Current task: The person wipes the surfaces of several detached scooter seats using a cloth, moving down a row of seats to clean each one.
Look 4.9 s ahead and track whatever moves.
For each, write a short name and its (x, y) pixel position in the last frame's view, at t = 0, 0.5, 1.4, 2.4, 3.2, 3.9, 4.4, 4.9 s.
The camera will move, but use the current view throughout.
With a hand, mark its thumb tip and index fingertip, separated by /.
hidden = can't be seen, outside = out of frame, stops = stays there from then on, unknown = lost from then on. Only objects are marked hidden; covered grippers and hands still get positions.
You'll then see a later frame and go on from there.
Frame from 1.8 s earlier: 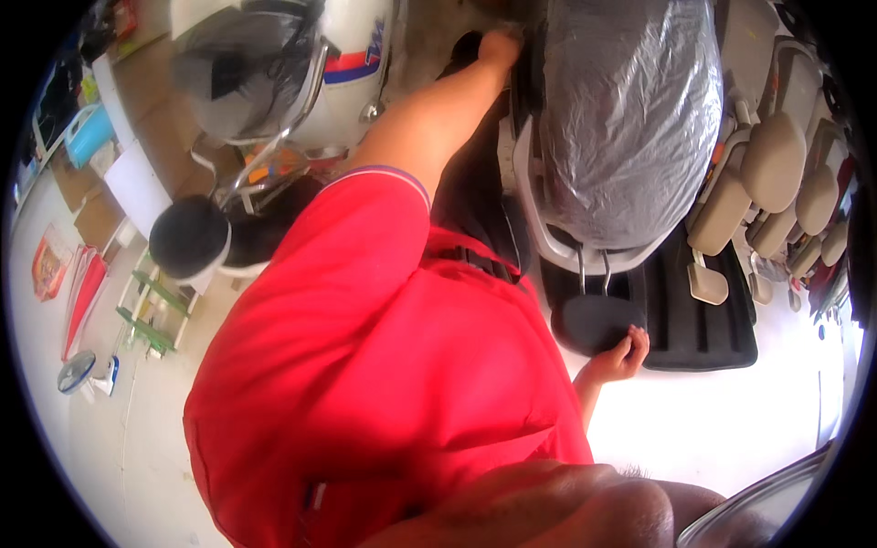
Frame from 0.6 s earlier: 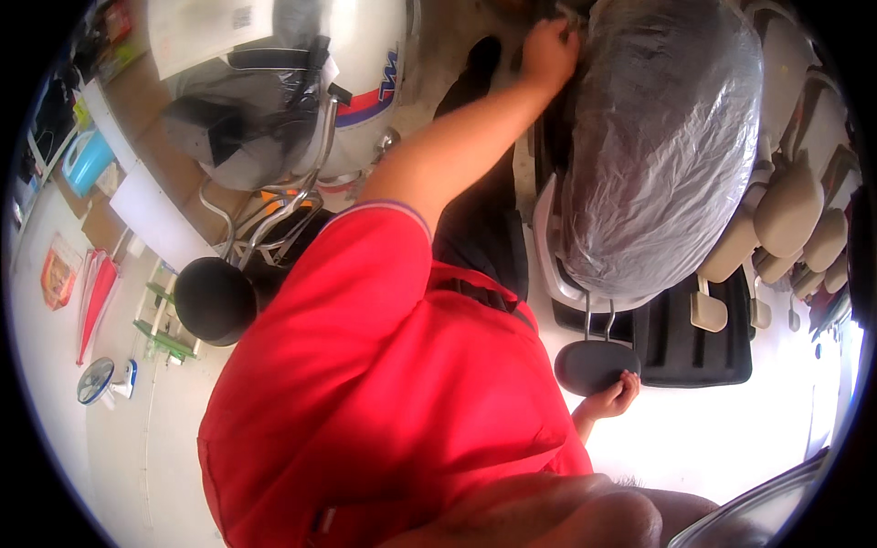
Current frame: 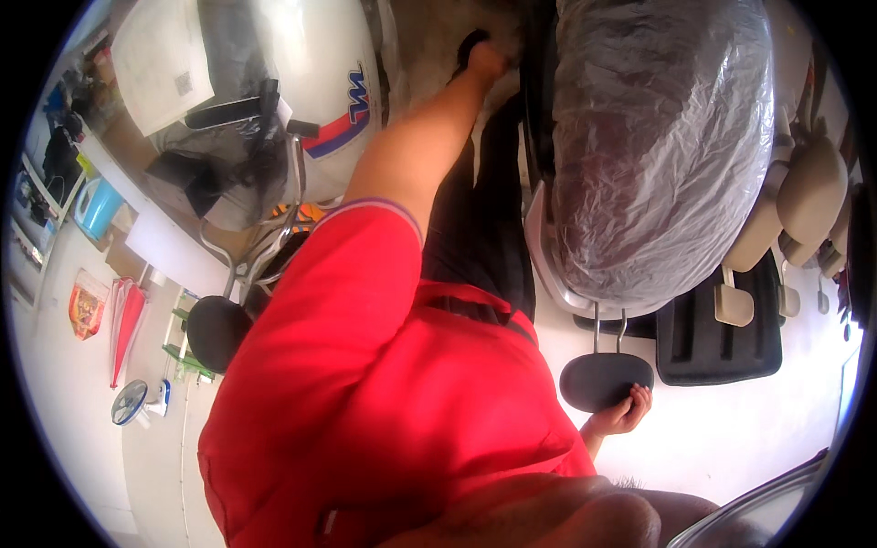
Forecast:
small grey-beige cloth: (504, 52) (518, 12) hidden (541, 205) (545, 107) (563, 170) (550, 150) (548, 145)
left hand: (508, 62)/(504, 57) (520, 24)/(520, 24) (531, 124)/(531, 122) (550, 190)/(570, 193) (539, 94)/(527, 87) (552, 192)/(559, 184) (535, 168)/(545, 155) (553, 124)/(545, 97)
right hand: (630, 400)/(631, 392) (636, 395)/(638, 386) (632, 401)/(634, 392) (641, 393)/(641, 384) (650, 378)/(652, 371) (656, 369)/(658, 362) stops

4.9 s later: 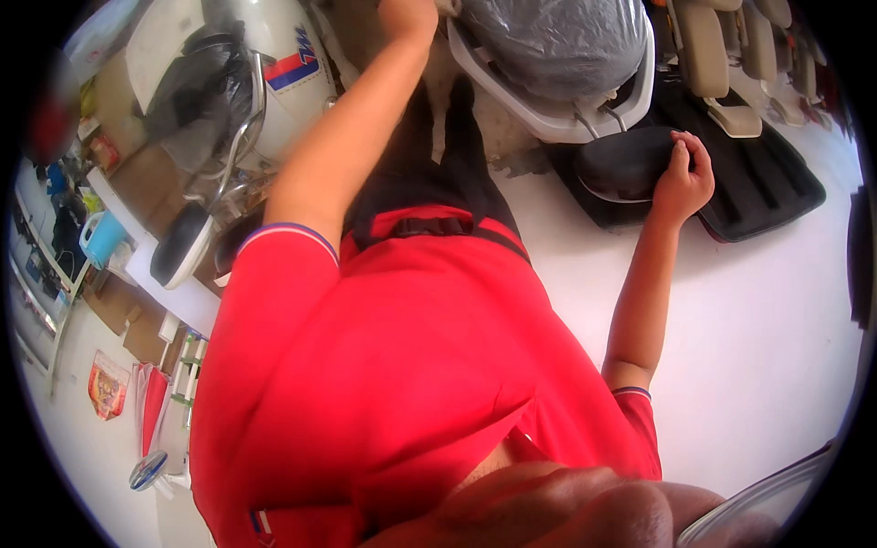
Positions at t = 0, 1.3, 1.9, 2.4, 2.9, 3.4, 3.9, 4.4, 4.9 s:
small grey-beige cloth: (444, 7) (458, 25) (451, 43) (447, 55) (487, 94) (534, 123) (455, 73) (479, 151) (632, 222)
left hand: outside (458, 21)/(456, 16) (457, 31)/(450, 22) (451, 54)/(447, 50) (478, 75)/(476, 69) (536, 123)/(534, 111) (449, 79)/(443, 77) (467, 160)/(468, 156) (618, 229)/(638, 210)
right hand: (680, 142)/(678, 136) (678, 138)/(674, 134) (678, 139)/(675, 134) (682, 141)/(678, 134) (695, 152)/(687, 143) (700, 156)/(691, 146) (689, 142)/(684, 135) (679, 137)/(679, 132) (661, 199)/(668, 184)

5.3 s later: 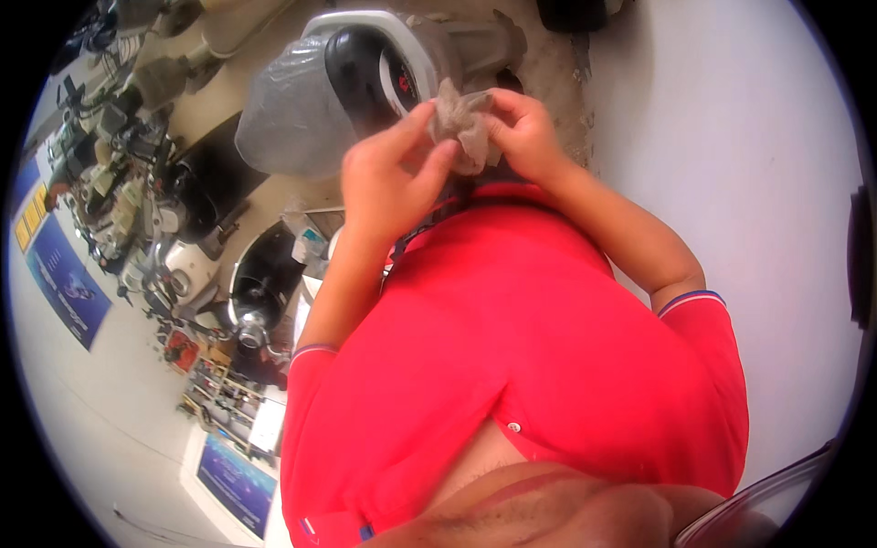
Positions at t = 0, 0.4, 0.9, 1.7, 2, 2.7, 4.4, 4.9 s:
small grey-beige cloth: (462, 123) (471, 74) (427, 76) (417, 34) (451, 95) hidden hidden hidden
left hand: (440, 146)/(439, 122) (362, 50)/(337, 34) (361, 67)/(346, 52) (376, 74)/(360, 56) (377, 69)/(364, 56) (398, 81)/(373, 59) (386, 70)/(367, 55) (385, 71)/(370, 57)
right hand: (474, 117)/(462, 111) (468, 75)/(467, 77) (419, 87)/(420, 74) (418, 37)/(428, 25) (443, 100)/(451, 91) (347, 34)/(343, 33) (435, 88)/(430, 91) (434, 104)/(417, 110)

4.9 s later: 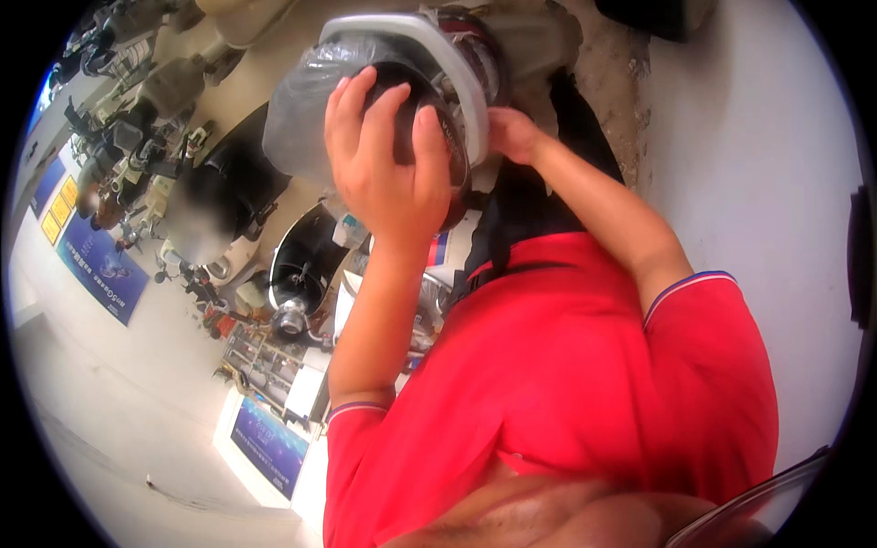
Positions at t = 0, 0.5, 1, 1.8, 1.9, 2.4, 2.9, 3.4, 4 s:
small grey-beige cloth: hidden (474, 65) hidden hidden hidden (493, 148) (508, 25) (548, 22) (511, 76)
left hand: (426, 115)/(404, 94) (422, 115)/(405, 94) (419, 117)/(401, 97) (415, 119)/(402, 98) (414, 117)/(403, 97) (415, 125)/(400, 100) stops
right hand: (484, 105)/(466, 110) (471, 71)/(457, 67) (458, 57)/(446, 54) (464, 124)/(451, 127) (464, 133)/(453, 135) (490, 136)/(488, 137) (504, 35)/(509, 21) (545, 31)/(547, 25) (517, 73)/(515, 65)

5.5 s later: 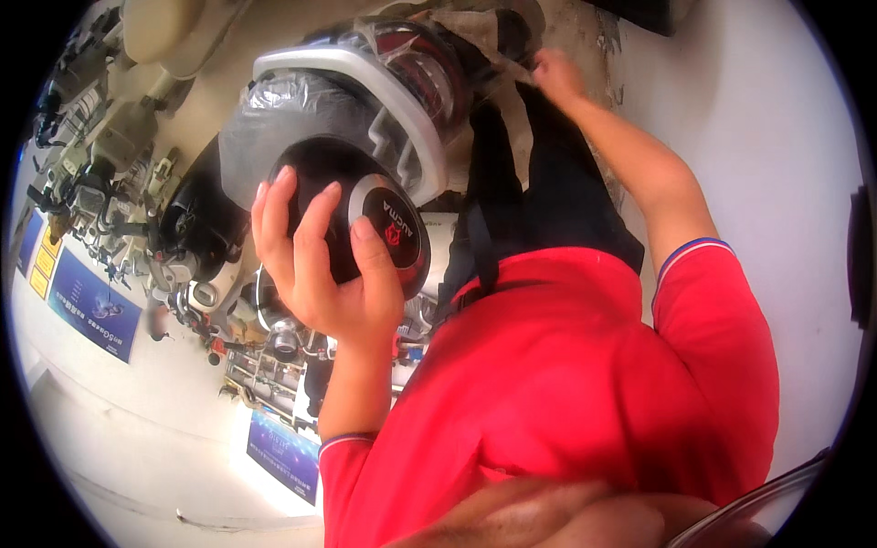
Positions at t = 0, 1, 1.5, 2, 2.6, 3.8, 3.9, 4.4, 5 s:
small grey-beige cloth: (534, 62) (559, 120) (567, 144) hidden hidden (556, 69) (532, 43) (531, 39) (484, 122)
left hand: (351, 220)/(334, 188) (357, 204)/(338, 177) (355, 219)/(338, 189) (341, 230)/(330, 191) (341, 238)/(321, 203) (348, 259)/(322, 226) (348, 259)/(321, 226) (358, 246)/(328, 209) (379, 202)/(356, 171)
right hand: (538, 65)/(537, 58) outside (557, 118)/(564, 116) outside outside (549, 67)/(553, 63) (532, 42)/(536, 38) (529, 50)/(524, 46) (488, 110)/(489, 108)

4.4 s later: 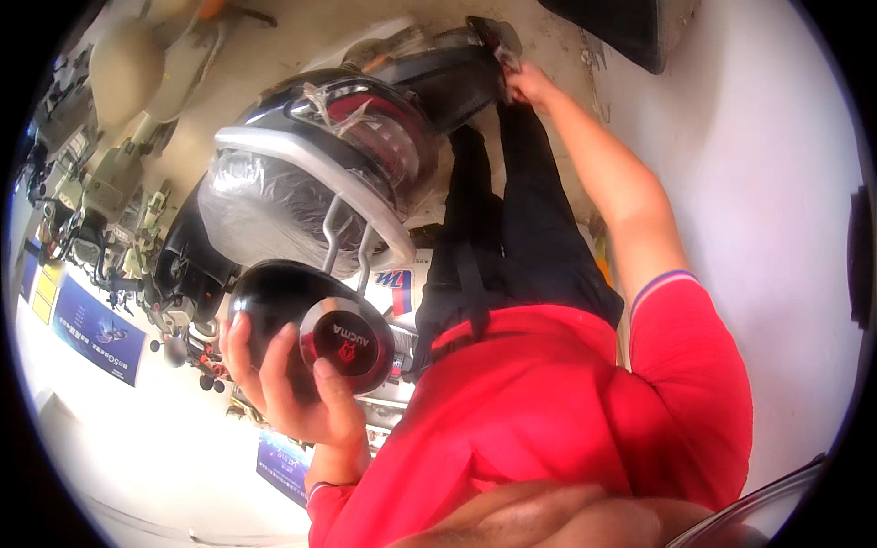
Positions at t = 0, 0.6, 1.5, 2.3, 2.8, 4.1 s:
small grey-beige cloth: (507, 66) (460, 162) (605, 112) (604, 43) outside outside
left hand: (319, 361)/(287, 330) (332, 324)/(303, 305) (337, 273)/(307, 246) (331, 285)/(307, 271) (322, 272)/(309, 258) (304, 271)/(314, 271)
right hand: (506, 78)/(501, 74) (464, 150)/(465, 147) (621, 113)/(621, 110) (619, 34)/(619, 42) outside outside

